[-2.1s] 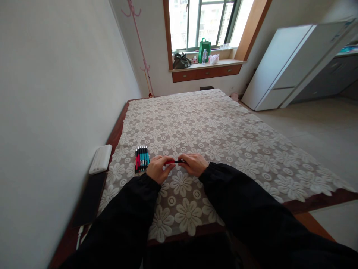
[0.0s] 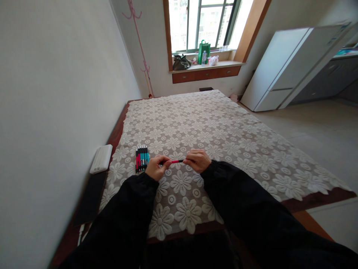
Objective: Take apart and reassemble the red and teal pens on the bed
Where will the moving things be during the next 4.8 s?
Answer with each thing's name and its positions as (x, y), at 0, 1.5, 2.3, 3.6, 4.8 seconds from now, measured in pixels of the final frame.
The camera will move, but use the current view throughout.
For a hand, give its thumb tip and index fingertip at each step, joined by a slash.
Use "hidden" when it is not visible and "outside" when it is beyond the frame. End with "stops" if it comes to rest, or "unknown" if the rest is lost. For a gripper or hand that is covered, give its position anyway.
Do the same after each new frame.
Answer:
red pen with black grip: (175, 161) (175, 158) (184, 162) (174, 161) (164, 158)
teal pen: (147, 156) (147, 156) (147, 158) (170, 163) (183, 153)
left hand: (171, 162)/(171, 164) (165, 157)/(170, 156) (150, 155)/(146, 158) (172, 161)/(171, 164) (168, 165)/(169, 162)
right hand: (183, 161)/(189, 165) (181, 161)/(179, 160) (188, 156)/(180, 153) (179, 173)/(172, 164) (184, 156)/(180, 151)

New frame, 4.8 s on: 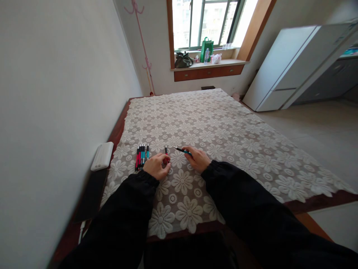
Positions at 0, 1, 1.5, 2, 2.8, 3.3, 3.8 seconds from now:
teal pen: (185, 152) (184, 153) (187, 155) (180, 168) (181, 169) (177, 161) (176, 158)
left hand: (169, 163)/(170, 161) (167, 161)/(167, 156) (164, 160)/(167, 155) (177, 166)/(176, 163) (178, 169)/(180, 167) (175, 163)/(175, 160) (166, 157)/(168, 154)
right hand: (186, 155)/(182, 149) (185, 156)/(182, 153) (185, 156)/(183, 153) (181, 162)/(181, 158) (180, 163)/(187, 168) (181, 162)/(181, 165) (182, 158)/(185, 162)

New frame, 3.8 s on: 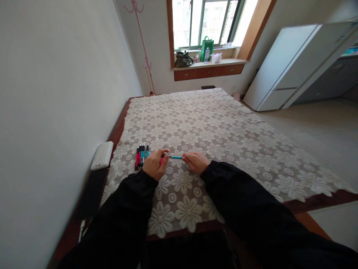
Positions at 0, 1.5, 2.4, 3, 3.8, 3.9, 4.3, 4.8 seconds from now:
left hand: (165, 157)/(168, 153) (163, 158)/(167, 157) (168, 157)/(168, 150) (175, 163)/(174, 160) (171, 161)/(169, 168) (170, 160)/(168, 167) stops
right hand: (182, 158)/(185, 162) (183, 156)/(185, 160) (183, 156)/(185, 160) (181, 160)/(185, 164) (177, 164)/(180, 163) (177, 163)/(179, 162) (179, 162)/(180, 158) (179, 161)/(180, 157)

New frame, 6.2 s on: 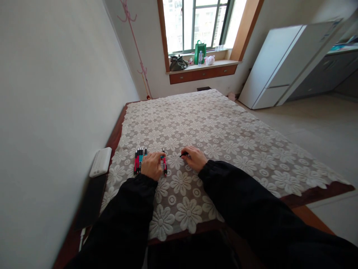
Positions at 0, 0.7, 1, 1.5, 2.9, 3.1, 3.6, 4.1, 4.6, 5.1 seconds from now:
teal pen: (162, 157) (165, 159) (167, 163) (164, 162) (167, 164) stops
left hand: (160, 160)/(165, 157) (163, 164)/(170, 160) (171, 164)/(172, 161) (168, 160)/(168, 161) (171, 164)/(172, 162) stops
right hand: (183, 157)/(182, 155) (179, 160)/(180, 159) (179, 160)/(180, 161) (181, 157)/(181, 157) (178, 162)/(180, 162) stops

